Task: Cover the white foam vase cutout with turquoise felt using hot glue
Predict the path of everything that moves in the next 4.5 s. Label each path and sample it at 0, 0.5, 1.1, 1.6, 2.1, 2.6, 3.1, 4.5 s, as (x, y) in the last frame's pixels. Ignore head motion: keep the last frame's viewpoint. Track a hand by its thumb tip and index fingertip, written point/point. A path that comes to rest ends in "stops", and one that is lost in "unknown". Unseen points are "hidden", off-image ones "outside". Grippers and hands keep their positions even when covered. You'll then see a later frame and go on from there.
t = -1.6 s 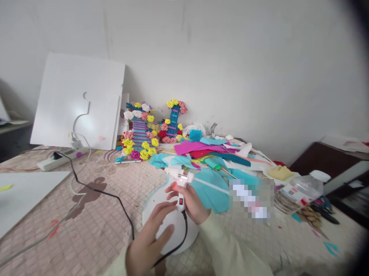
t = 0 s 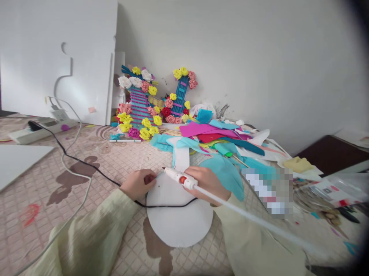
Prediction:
white hot glue gun: (182, 180) (176, 189) (173, 190) (173, 189) (172, 187) (172, 183) (175, 179) (166, 202)
left hand: (154, 181)/(156, 181) (155, 180)/(156, 181) (153, 182)/(153, 184) (152, 182)/(151, 185) (151, 183)/(151, 186) (151, 183)/(151, 186) (151, 183)/(150, 186) (145, 189)/(148, 191)
right hand: (184, 182)/(188, 185) (180, 188)/(184, 186) (178, 187)/(182, 185) (177, 187)/(181, 184) (176, 186)/(181, 183) (178, 182)/(183, 181) (180, 180)/(186, 179) (170, 200)/(177, 196)

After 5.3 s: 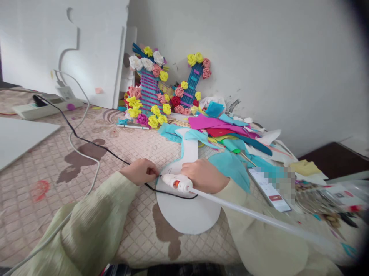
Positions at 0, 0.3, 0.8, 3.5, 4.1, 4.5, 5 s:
white hot glue gun: (178, 182) (180, 176) (186, 170) hidden (98, 138) stops
thin wooden stick: (248, 159) (248, 159) (248, 159) (248, 159) (257, 162) (278, 144) (188, 157)
right hand: (182, 183)/(189, 181) (184, 178)/(191, 177) (190, 174)/(196, 174) (281, 173)/(274, 172) (272, 167)/(273, 164) (291, 159)/(281, 158) (205, 163)/(199, 164)

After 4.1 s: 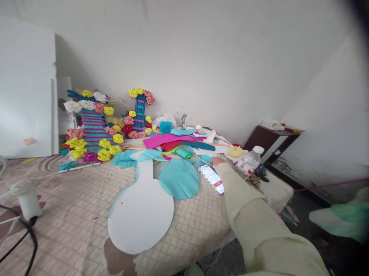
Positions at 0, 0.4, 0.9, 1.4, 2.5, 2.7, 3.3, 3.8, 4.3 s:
thin wooden stick: (204, 161) (203, 145) (145, 178) (147, 182) (116, 202) (117, 200) (118, 200) (118, 203) (117, 204)
right hand: (210, 162)/(211, 159) (206, 155)/(204, 156) (155, 180)/(151, 182) (156, 179)/(152, 181) (128, 184)/(122, 189) (129, 184)/(122, 190) (135, 183)/(126, 187) (138, 184)/(130, 190) (137, 184)/(130, 191)

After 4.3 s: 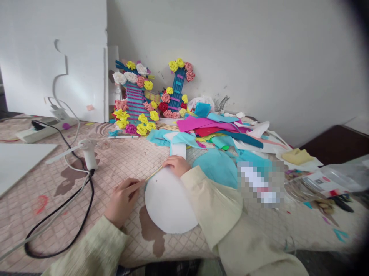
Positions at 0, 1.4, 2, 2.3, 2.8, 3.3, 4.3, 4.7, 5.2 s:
thin wooden stick: (150, 176) (150, 176) (152, 172) (154, 172) (154, 174) (151, 174) (179, 155) (176, 150) (178, 141)
left hand: (139, 189)/(146, 183) (139, 188)/(143, 183) (140, 184)/(143, 178) (140, 182)/(145, 179) (141, 184)/(144, 177) (140, 187)/(143, 183) (143, 188)/(148, 184) (154, 168)/(156, 173) (168, 162)/(163, 169)
right hand: (169, 164)/(163, 168) (164, 163)/(157, 165) (172, 162)/(162, 164) (172, 162)/(164, 165) (171, 163)/(166, 166) (163, 165)/(160, 169) (177, 155)/(173, 154) (180, 153)/(176, 152) (186, 149)/(183, 148)

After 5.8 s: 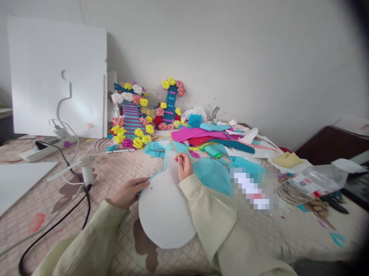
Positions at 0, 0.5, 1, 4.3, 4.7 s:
foam vase cutout with turquoise felt: (168, 202) (170, 199) (123, 174) (128, 189) (127, 189)
thin wooden stick: (175, 150) (179, 144) (194, 139) (185, 160) (177, 169)
left hand: (153, 184)/(156, 183) (154, 206)/(149, 188) (118, 213)/(106, 187) (114, 214)/(95, 208) (117, 216)/(94, 209)
right hand: (180, 158)/(177, 158) (184, 154)/(181, 155) (182, 151)/(180, 152) (170, 172)/(171, 180) (170, 175)/(169, 183)

